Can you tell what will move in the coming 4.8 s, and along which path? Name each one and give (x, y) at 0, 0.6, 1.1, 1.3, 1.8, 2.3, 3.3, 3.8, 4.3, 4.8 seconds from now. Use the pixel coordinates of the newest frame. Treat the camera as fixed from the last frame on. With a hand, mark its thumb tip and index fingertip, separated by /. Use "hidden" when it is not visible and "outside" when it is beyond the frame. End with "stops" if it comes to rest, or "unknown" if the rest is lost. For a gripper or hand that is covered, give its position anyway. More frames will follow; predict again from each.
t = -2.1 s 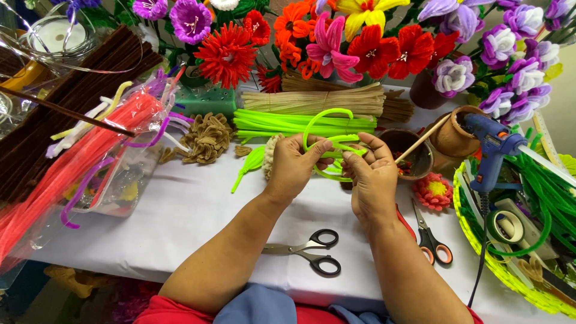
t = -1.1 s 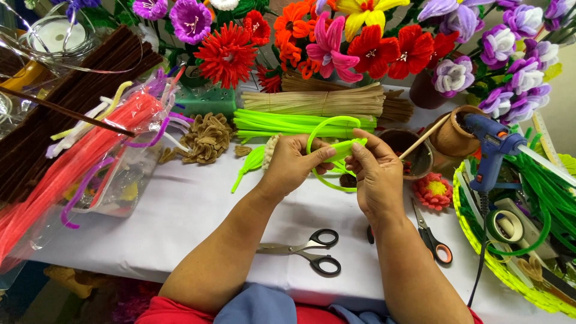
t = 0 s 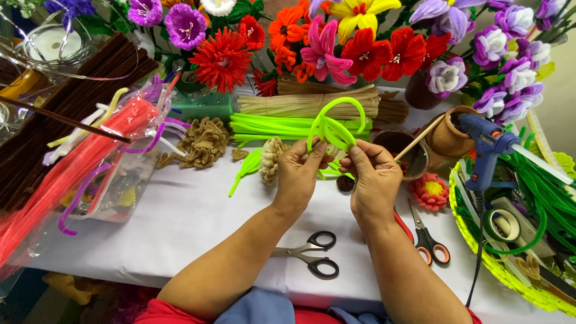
lime green pipe cleaner leaf: (335, 133) (327, 136) (329, 134) (328, 133) (327, 134) (336, 138) (332, 139) (338, 140) (341, 144) (341, 144)
left hand: (326, 143)/(327, 139) (340, 147)/(336, 146) (340, 146)/(344, 166) (338, 149)/(343, 168) (331, 150)/(337, 156) (335, 155)/(335, 151) (335, 155)/(336, 153) (346, 159)/(344, 155) (345, 160)/(344, 167) (344, 161)/(342, 169)
right hand: (352, 147)/(356, 144) (341, 151)/(346, 148) (339, 154)/(342, 151) (336, 156)/(341, 156) (339, 147)/(340, 141) (342, 150)/(344, 142) (340, 161)/(338, 143) (345, 158)/(341, 146) (348, 152)/(347, 147) (347, 152)/(346, 147)

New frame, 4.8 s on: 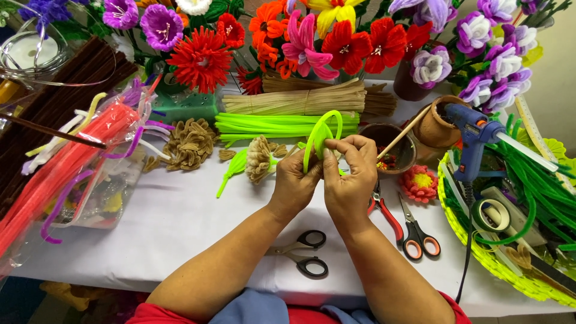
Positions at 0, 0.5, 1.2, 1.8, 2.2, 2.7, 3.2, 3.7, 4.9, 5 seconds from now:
lime green pipe cleaner leaf: (322, 140) (326, 141) (327, 143) (326, 144) (329, 144) (330, 145) (330, 146) (325, 140) (313, 131) (312, 131)
left hand: (327, 157)/(326, 165) (331, 161)/(332, 163) (329, 163)/(330, 161) (333, 163)/(334, 153) (338, 166)/(336, 167) (335, 164)/(336, 156) (335, 167)/(336, 158) (328, 162)/(330, 152) (322, 148)/(319, 137) (322, 148)/(319, 135)
right hand: (328, 148)/(326, 143) (329, 144)/(333, 144) (331, 146)/(333, 146) (331, 149)/(334, 149) (333, 149)/(335, 151) (334, 148)/(336, 148) (336, 147)/(339, 146) (350, 133)/(353, 116) (323, 149)/(328, 135) (321, 151)/(327, 136)

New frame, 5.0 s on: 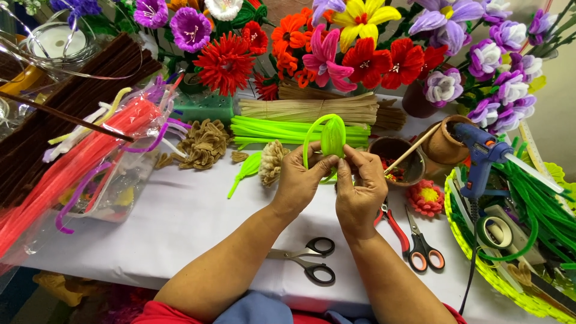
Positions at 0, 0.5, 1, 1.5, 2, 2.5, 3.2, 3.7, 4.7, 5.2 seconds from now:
lime green pipe cleaner leaf: (332, 139) (340, 142) (353, 160) (348, 163) (344, 160) (334, 137) (325, 136) stops
left hand: (340, 156)/(337, 144) (340, 162)/(324, 122) (347, 179)/(332, 125) (341, 181)/(330, 123) (336, 175)/(327, 118) (332, 156)/(300, 109) (336, 154)/(308, 116) (336, 158)/(317, 128) (330, 148)/(328, 140) (333, 151)/(327, 146)
right hand: (340, 159)/(347, 145) (348, 153)/(348, 152) (367, 145)/(373, 137) (357, 148)/(364, 143) (357, 150)/(362, 141) (341, 155)/(341, 149) (332, 160)/(338, 158) (332, 161)/(344, 153) (340, 157)/(355, 150) (333, 159)/(344, 150)

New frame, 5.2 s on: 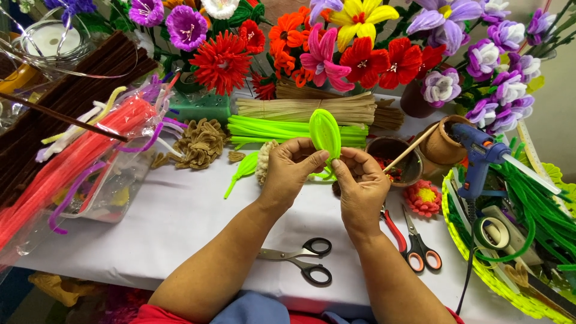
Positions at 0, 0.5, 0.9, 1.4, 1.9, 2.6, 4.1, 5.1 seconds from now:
lime green pipe cleaner leaf: (325, 133) (317, 137) (312, 141) (310, 140) (309, 140) (309, 139) (309, 143) (307, 145)
right hand: (330, 159)/(341, 150) (327, 164)/(332, 156) (322, 165)/(327, 158) (321, 165)/(325, 159) (321, 169)/(326, 157) (332, 168)/(332, 164) (321, 163)/(328, 158) (320, 166)/(324, 161)

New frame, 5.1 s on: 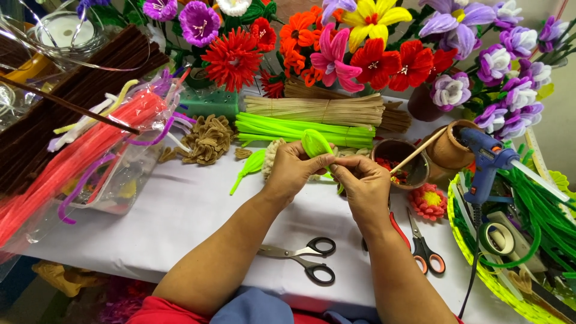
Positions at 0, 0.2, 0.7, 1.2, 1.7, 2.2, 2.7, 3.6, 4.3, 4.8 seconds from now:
lime green pipe cleaner leaf: (316, 144) (315, 142) (314, 143) (314, 143) (313, 145) (320, 151) (319, 154) (320, 154) (319, 154) (316, 160)
left hand: (337, 154)/(332, 149) (333, 152)/(327, 150) (334, 147)/(329, 150) (337, 149)/(332, 148) (337, 148)/(333, 149) (317, 142)/(315, 146) (317, 149)/(318, 144) (319, 151)/(321, 147) (315, 147)/(319, 141) (322, 160)/(325, 154)
right hand: (328, 165)/(333, 160) (328, 165)/(331, 159) (330, 162)/(333, 158) (331, 159)/(333, 159) (333, 157)/(336, 150) (337, 158)/(336, 156) (337, 158)/(336, 158) (338, 158)/(338, 155) (334, 160)/(333, 158) (333, 162)/(331, 162)

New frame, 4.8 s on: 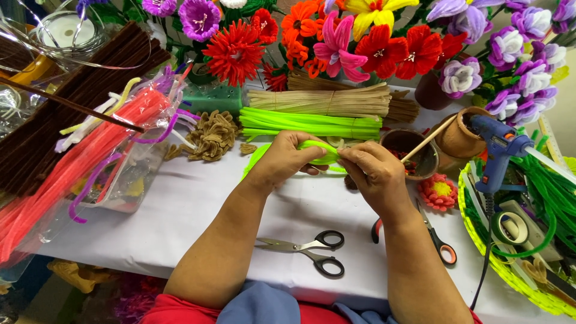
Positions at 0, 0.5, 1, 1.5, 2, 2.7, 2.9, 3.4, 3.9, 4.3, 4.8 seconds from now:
lime green pipe cleaner leaf: (322, 153) (319, 159) (313, 167) (310, 167) (312, 168) (324, 150) (324, 149) (326, 151) (314, 174) (309, 181) (311, 180)
left hand: (328, 153)/(331, 146) (327, 158)/(328, 153) (326, 166)/(332, 162) (325, 168)/(329, 168) (327, 170)/(329, 171) (308, 146)/(312, 143) (310, 144)/(312, 140) (312, 146)/(311, 146) (326, 167)/(336, 166) (321, 175)/(327, 177) (327, 171)/(332, 175)
right hand: (340, 155)/(337, 154) (337, 160)/(333, 158) (334, 164)/(329, 165) (330, 166)/(326, 167) (331, 168)/(328, 168) (348, 152)/(347, 154) (346, 152)/(345, 153) (346, 152)/(344, 154) (330, 168)/(327, 170) (329, 172)/(325, 173) (334, 168)/(329, 170)

